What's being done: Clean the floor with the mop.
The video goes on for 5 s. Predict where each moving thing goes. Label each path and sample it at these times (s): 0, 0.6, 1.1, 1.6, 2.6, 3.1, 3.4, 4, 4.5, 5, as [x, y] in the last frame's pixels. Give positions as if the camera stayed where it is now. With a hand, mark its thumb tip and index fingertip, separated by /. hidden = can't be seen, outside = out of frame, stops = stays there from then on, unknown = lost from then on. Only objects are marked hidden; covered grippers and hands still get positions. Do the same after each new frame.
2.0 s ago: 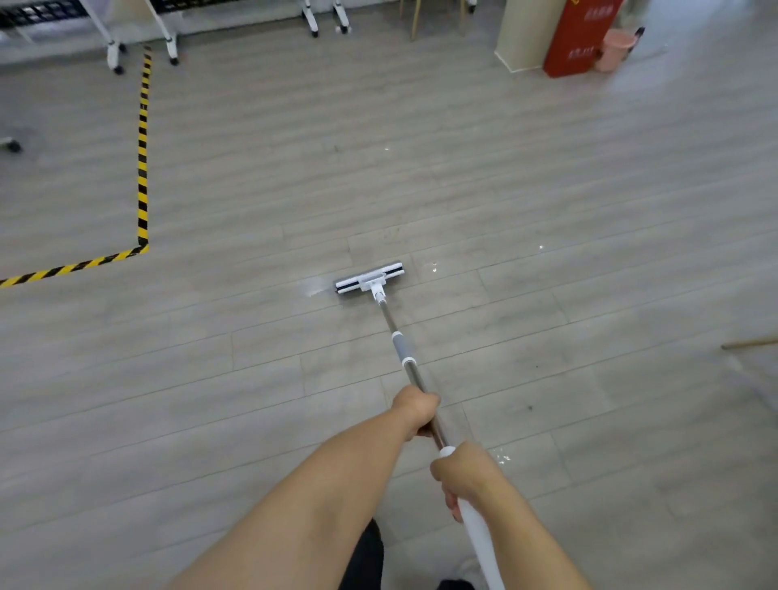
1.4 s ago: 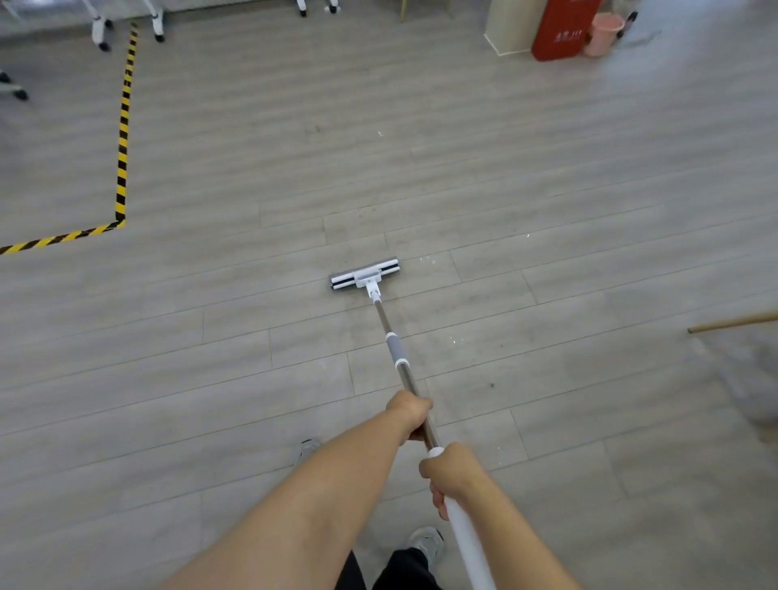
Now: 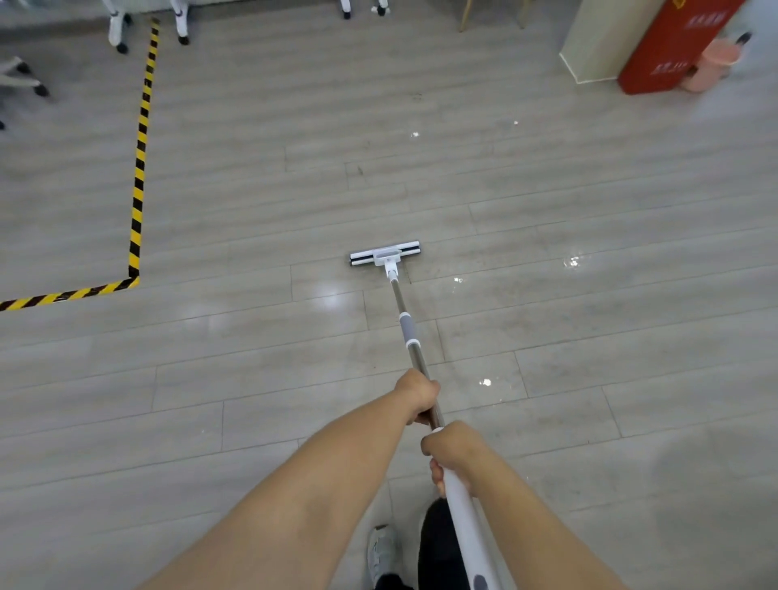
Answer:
white sponge mop with metal pole: [412, 343] [395, 173] [346, 74] [326, 5] outside outside outside outside outside outside
left hand: [433, 383]/[428, 389] [416, 212]/[409, 216] [362, 111]/[358, 118] [339, 36]/[335, 43] outside outside outside outside outside outside
right hand: [434, 458]/[428, 456] [411, 230]/[404, 235] [349, 109]/[348, 118] [326, 31]/[324, 38] outside outside outside outside outside outside

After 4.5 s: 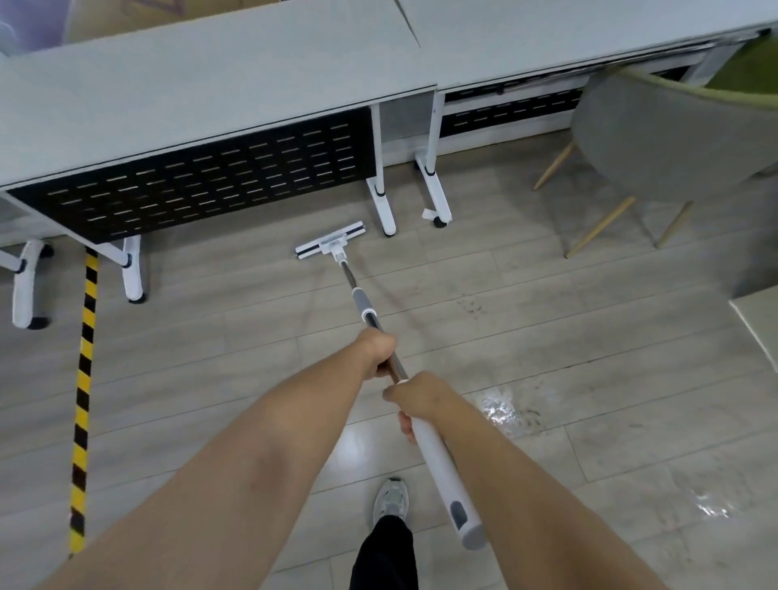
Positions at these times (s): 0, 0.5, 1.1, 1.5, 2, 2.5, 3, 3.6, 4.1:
white sponge mop with metal pole: [368, 314] [420, 406] outside [527, 558] [463, 433] [495, 541] outside outside outside
left hand: [392, 344]/[391, 344] [442, 433]/[440, 430] outside outside/[537, 587] [477, 477]/[476, 472] [512, 587]/[498, 569] outside outside outside
right hand: [391, 399]/[395, 408] [454, 516]/[457, 529] outside outside [486, 564]/[480, 555] outside outside outside outside

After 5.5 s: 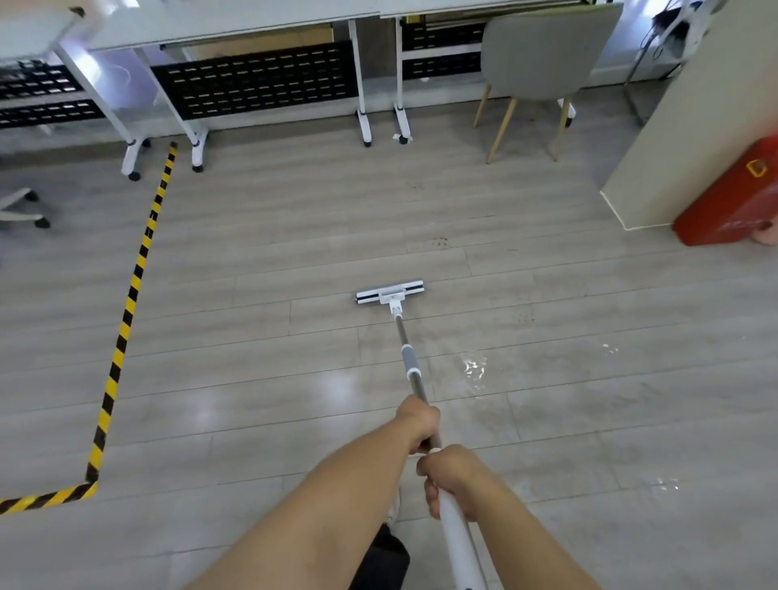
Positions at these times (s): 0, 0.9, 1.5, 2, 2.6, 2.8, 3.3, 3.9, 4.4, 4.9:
white sponge mop with metal pole: [413, 372] [391, 328] [463, 583] outside [432, 507] [438, 542] outside outside outside outside
left hand: [431, 411]/[430, 412] [406, 370]/[397, 370] outside outside [452, 564]/[453, 564] outside outside outside outside outside
right hand: [427, 478]/[425, 471] [392, 419]/[392, 424] outside outside outside outside outside outside outside outside

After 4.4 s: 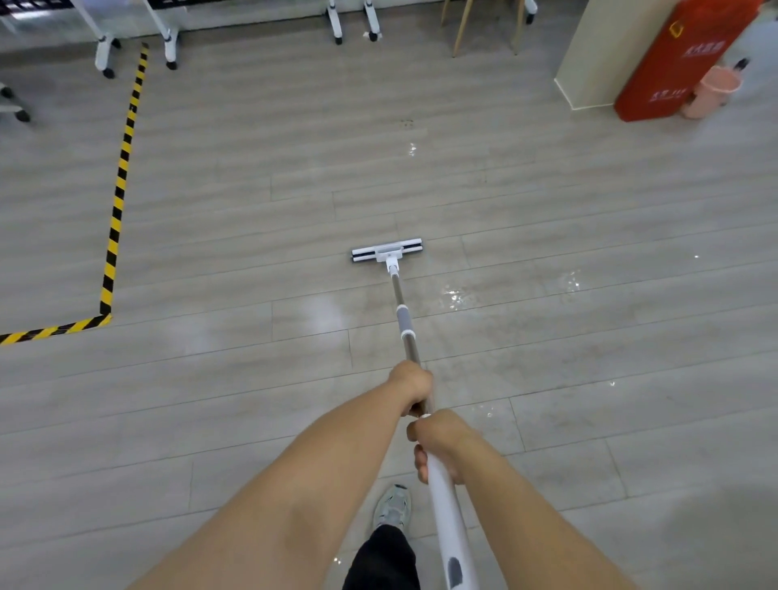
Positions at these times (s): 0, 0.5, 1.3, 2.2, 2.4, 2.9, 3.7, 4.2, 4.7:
white sponge mop with metal pole: [407, 333] [428, 403] outside [429, 560] outside outside outside outside outside
left hand: [426, 375]/[423, 384] [446, 451]/[443, 453] outside outside outside outside outside outside outside
right hand: [419, 442]/[412, 435] [450, 539]/[443, 528] outside outside outside outside outside outside outside

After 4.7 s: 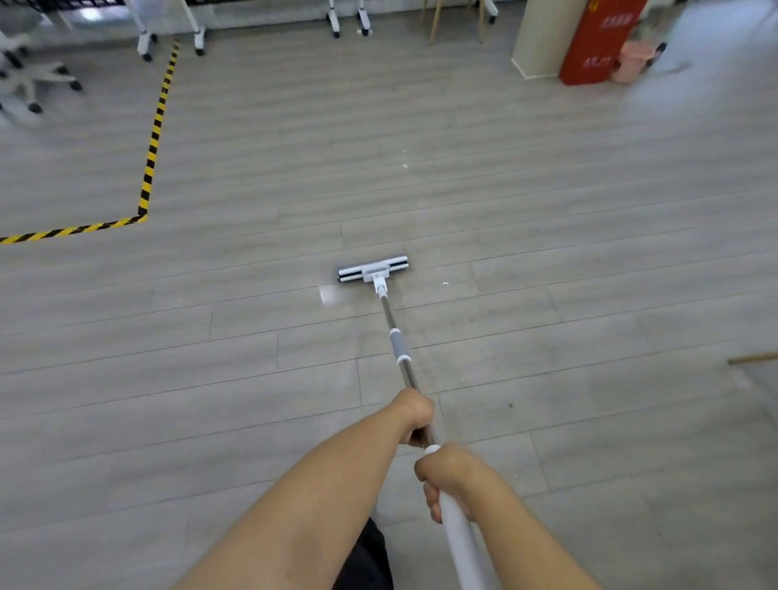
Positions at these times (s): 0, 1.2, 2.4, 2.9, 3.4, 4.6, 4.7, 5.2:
white sponge mop with metal pole: [404, 359] [402, 409] outside [716, 587] [587, 323] [436, 70] [428, 57] [402, 7]
left hand: [422, 410]/[426, 414] [426, 461]/[430, 464] outside outside [606, 377]/[592, 375] [450, 100]/[443, 110] [441, 85]/[434, 95] [414, 30]/[411, 35]
right hand: [431, 480]/[429, 473] [434, 560]/[426, 551] outside outside [672, 442]/[658, 445] [446, 96]/[438, 101] [437, 79]/[428, 84] [408, 22]/[405, 28]

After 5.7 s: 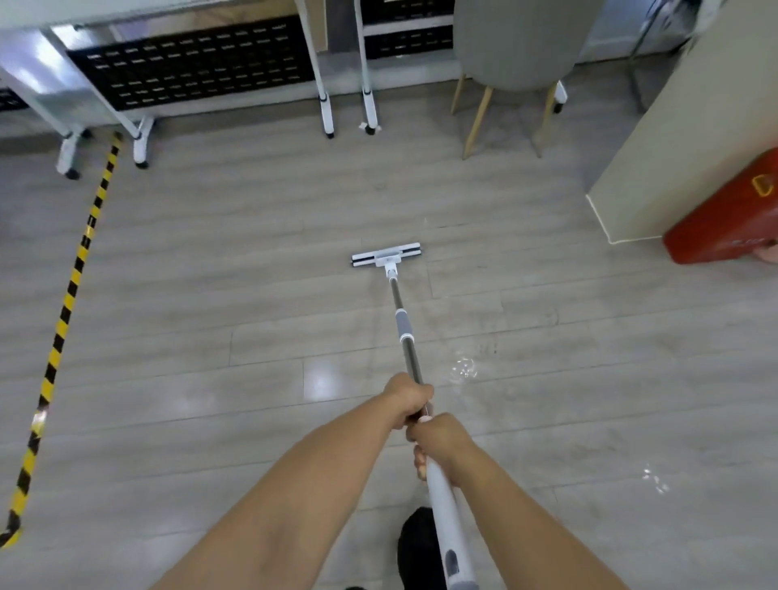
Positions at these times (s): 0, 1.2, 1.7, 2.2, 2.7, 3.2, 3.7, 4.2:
white sponge mop with metal pole: [406, 338] [364, 117] [359, 88] [352, 100] [355, 134] [387, 233] [410, 270] [401, 219]
left hand: [427, 395]/[424, 398] [375, 154]/[374, 159] [366, 131]/[368, 137] [361, 135]/[361, 138] [365, 171]/[366, 171] [407, 275]/[403, 279] [433, 322]/[429, 329] [417, 264]/[414, 270]
right hand: [417, 446]/[411, 443] [365, 159]/[363, 165] [355, 134]/[355, 138] [349, 141]/[348, 146] [354, 188]/[353, 195] [396, 312]/[396, 316] [428, 365]/[435, 372] [409, 290]/[416, 301]

